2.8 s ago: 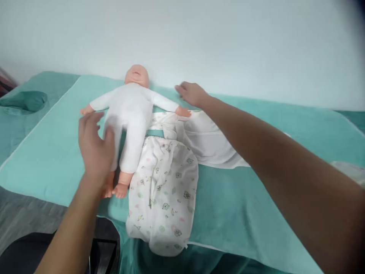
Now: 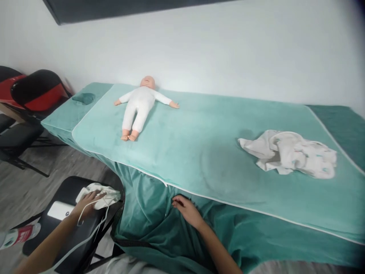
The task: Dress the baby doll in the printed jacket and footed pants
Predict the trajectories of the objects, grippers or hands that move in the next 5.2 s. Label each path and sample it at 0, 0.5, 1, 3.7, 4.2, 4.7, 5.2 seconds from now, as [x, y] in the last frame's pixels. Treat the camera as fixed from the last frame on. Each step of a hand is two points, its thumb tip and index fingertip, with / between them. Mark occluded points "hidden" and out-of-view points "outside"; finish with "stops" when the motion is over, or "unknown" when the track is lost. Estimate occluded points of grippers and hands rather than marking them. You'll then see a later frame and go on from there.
printed baby jacket: [273, 151] [273, 151] [273, 151] hidden [182, 135] [180, 138] [196, 155]
printed footed pants: [314, 159] [314, 159] [314, 159] [314, 159] [288, 149] [285, 160] [285, 160]
right hand: [173, 201]/[172, 202] [176, 198]/[173, 198] [252, 160]/[254, 151] [200, 119]/[198, 116] [275, 162]/[269, 157] [190, 140]/[193, 133] [212, 154]/[213, 152]

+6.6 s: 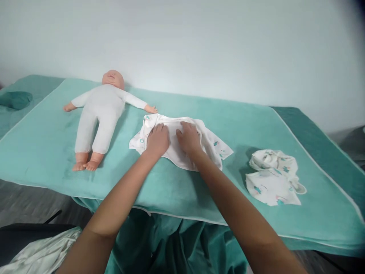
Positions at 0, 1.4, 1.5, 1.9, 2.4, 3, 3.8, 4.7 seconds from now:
printed baby jacket: [180, 142] [177, 133] [177, 133] [177, 133] [176, 132] [177, 134] stops
left hand: [165, 135]/[168, 130] [159, 118]/[159, 107] [160, 121]/[160, 111] [149, 152]/[159, 144] [150, 148]/[153, 148] [149, 150]/[154, 152] [149, 150]/[154, 153] [148, 148]/[150, 137]
right hand: [180, 130]/[180, 125] [177, 125]/[183, 113] [176, 124]/[182, 115] [176, 132]/[174, 126] [189, 159]/[184, 154] [223, 144]/[228, 140] [235, 129]/[237, 123] [154, 126]/[151, 122]

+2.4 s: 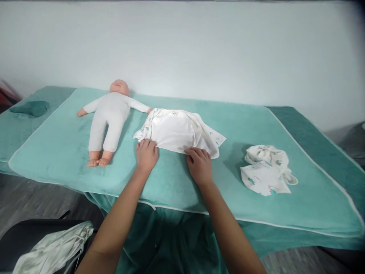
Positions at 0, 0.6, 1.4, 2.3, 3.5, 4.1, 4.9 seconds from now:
left hand: [154, 147]/[156, 146] [153, 148]/[158, 149] [153, 148]/[157, 151] [152, 146]/[154, 136] [134, 128]/[139, 127] [147, 130]/[147, 127] [157, 151]/[161, 148]
right hand: [190, 155]/[184, 151] [220, 141]/[225, 138] [231, 128]/[233, 122] [157, 127]/[154, 123] [167, 122]/[167, 114] [170, 118]/[171, 114] [166, 120]/[170, 125]

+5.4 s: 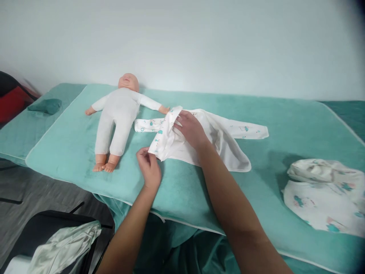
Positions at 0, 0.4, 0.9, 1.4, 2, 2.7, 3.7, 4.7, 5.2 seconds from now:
baby doll: [120, 111] [120, 111] [120, 111] [120, 111] [120, 111] [120, 111] [120, 111] [121, 104] [203, 132]
left hand: [150, 153]/[148, 150] [150, 155]/[149, 148] [154, 156]/[158, 152] [171, 159]/[178, 154] [171, 155]/[175, 151] [176, 161]/[179, 161] [130, 153]/[136, 148] [112, 116]/[115, 106] [196, 150]/[184, 128]
right hand: [178, 118]/[177, 113] [168, 127]/[169, 107] [180, 125]/[176, 117] [174, 118]/[171, 116] [212, 171]/[201, 161] [255, 137]/[270, 132] [219, 116]/[219, 109] unknown

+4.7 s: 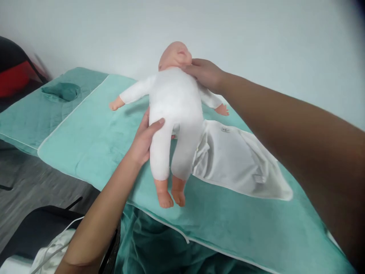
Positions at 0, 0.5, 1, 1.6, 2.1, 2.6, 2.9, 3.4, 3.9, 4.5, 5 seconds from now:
baby doll: [176, 107] [259, 153] [262, 158] [264, 164] [263, 160] [259, 162] [263, 157] [257, 154] [262, 156] stops
printed baby jacket: [234, 158] [234, 158] [203, 151] [209, 157] [209, 152] [214, 147] [218, 155] [217, 150] [251, 168] [219, 160] [224, 153]
left hand: [165, 119]/[162, 107] [257, 173]/[235, 144] [219, 153]/[219, 150] [202, 139]/[200, 133] [191, 124]/[189, 126] [231, 148]/[226, 151] [222, 140]/[218, 142] [232, 129]/[230, 135] [280, 136]/[271, 140] [225, 140]/[236, 130] [248, 114]/[243, 123]

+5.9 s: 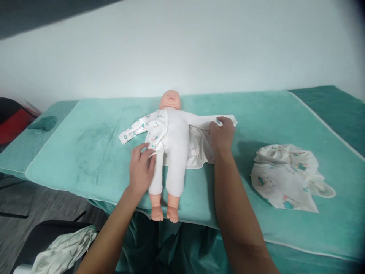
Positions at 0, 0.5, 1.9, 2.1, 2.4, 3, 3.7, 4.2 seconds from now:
baby doll: [172, 133] [171, 133] [162, 129] [165, 131] [169, 135] stops
printed baby jacket: [160, 134] [160, 134] [205, 141] [201, 139] [183, 130] [175, 133] [170, 134] [170, 134]
left hand: [154, 158]/[155, 153] [176, 144]/[177, 146] [198, 120]/[199, 112] [204, 115]/[206, 114] [174, 104]/[179, 105] [167, 114]/[171, 110] [134, 135]/[137, 132] [144, 139]/[148, 133]
right hand: [214, 124]/[216, 119] [233, 118]/[232, 118] [226, 111]/[223, 112] [210, 124]/[211, 109] [195, 141]/[190, 120] [189, 140]/[181, 136] [194, 127]/[193, 130] [184, 129]/[185, 136]

